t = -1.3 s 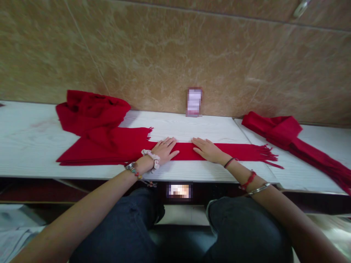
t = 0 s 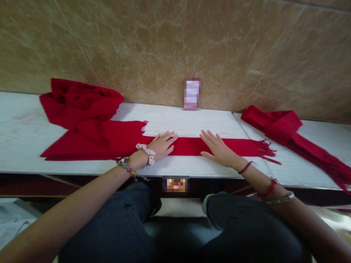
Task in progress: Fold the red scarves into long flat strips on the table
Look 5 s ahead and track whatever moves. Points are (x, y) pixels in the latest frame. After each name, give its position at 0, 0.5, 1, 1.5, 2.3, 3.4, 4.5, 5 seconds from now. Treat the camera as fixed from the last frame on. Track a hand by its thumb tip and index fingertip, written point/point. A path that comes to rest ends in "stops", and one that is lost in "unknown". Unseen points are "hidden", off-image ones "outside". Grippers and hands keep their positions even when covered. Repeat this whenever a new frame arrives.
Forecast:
red fringed scarf: (167, 147) (167, 147) (160, 145) (158, 143) (161, 144) (159, 144) stops
left hand: (173, 146)/(178, 138) (181, 148)/(185, 139) (209, 139)/(209, 137) (218, 141)/(219, 137) (223, 150)/(223, 150) (221, 153)/(224, 155) (223, 141)/(226, 139) (224, 139)/(227, 137)
right hand: (202, 153)/(198, 136) (208, 155)/(202, 144) (228, 153)/(218, 150) (239, 155)/(228, 149) (246, 152)/(240, 149) (258, 149)/(253, 154) (239, 154)/(233, 155) (233, 152)/(231, 154)

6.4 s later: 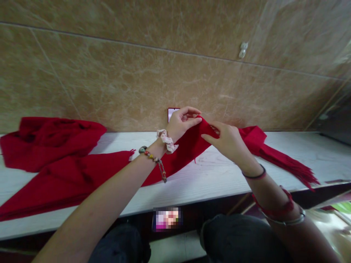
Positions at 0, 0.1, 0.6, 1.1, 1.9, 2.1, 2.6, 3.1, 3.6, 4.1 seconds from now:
red fringed scarf: (151, 177) (151, 177) (153, 178) (154, 176) (153, 178) (152, 177) (149, 170) (149, 169) (149, 169) (173, 167)
left hand: (202, 120)/(200, 115) (202, 121)/(199, 116) (205, 130)/(201, 127) (207, 131)/(204, 128) (197, 156)/(201, 151) (197, 156)/(198, 149) (205, 169)/(203, 153) (191, 168)/(204, 162) (200, 176)/(202, 163) (170, 169)/(173, 158)
right hand: (203, 135)/(202, 125) (203, 135)/(201, 127) (206, 136)/(206, 134) (207, 136)/(207, 134) (210, 138)/(209, 136) (213, 144)/(213, 144) (221, 156)/(223, 157) (223, 157)/(223, 152) (208, 161)/(204, 153) (224, 157)/(219, 152)

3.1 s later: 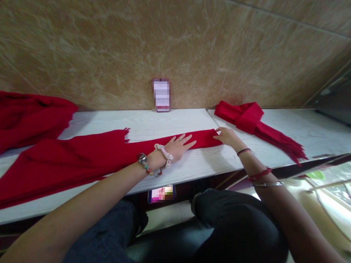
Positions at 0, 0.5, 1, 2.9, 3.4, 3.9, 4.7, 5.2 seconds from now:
red fringed scarf: (134, 152) (134, 152) (161, 149) (138, 155) (127, 158) (122, 160) stops
left hand: (181, 150)/(195, 143) (190, 157)/(192, 144) (156, 151)/(161, 139) (7, 162)/outside outside outside (60, 148)/(64, 144) (46, 171)/(63, 166)
right hand: (215, 137)/(215, 132) (200, 142)/(196, 134) (217, 137)/(212, 132) (190, 149)/(182, 141) (183, 150)/(175, 143) (169, 161)/(161, 150) (172, 152)/(159, 149) (174, 154)/(161, 153)

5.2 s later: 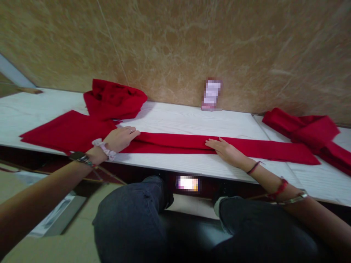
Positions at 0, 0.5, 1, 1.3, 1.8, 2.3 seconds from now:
red fringed scarf: (173, 143) (172, 145) (172, 145) (173, 146) (169, 140) (166, 138)
left hand: (131, 136)/(137, 136) (125, 142)/(131, 138) (151, 144)/(165, 137) (156, 152)/(167, 146) (160, 144)/(167, 139) (195, 152)/(200, 143)
right hand: (215, 149)/(203, 145) (216, 149)/(205, 144) (216, 151)/(203, 146) (217, 151)/(205, 149) (211, 155)/(201, 150) (229, 155)/(220, 147)

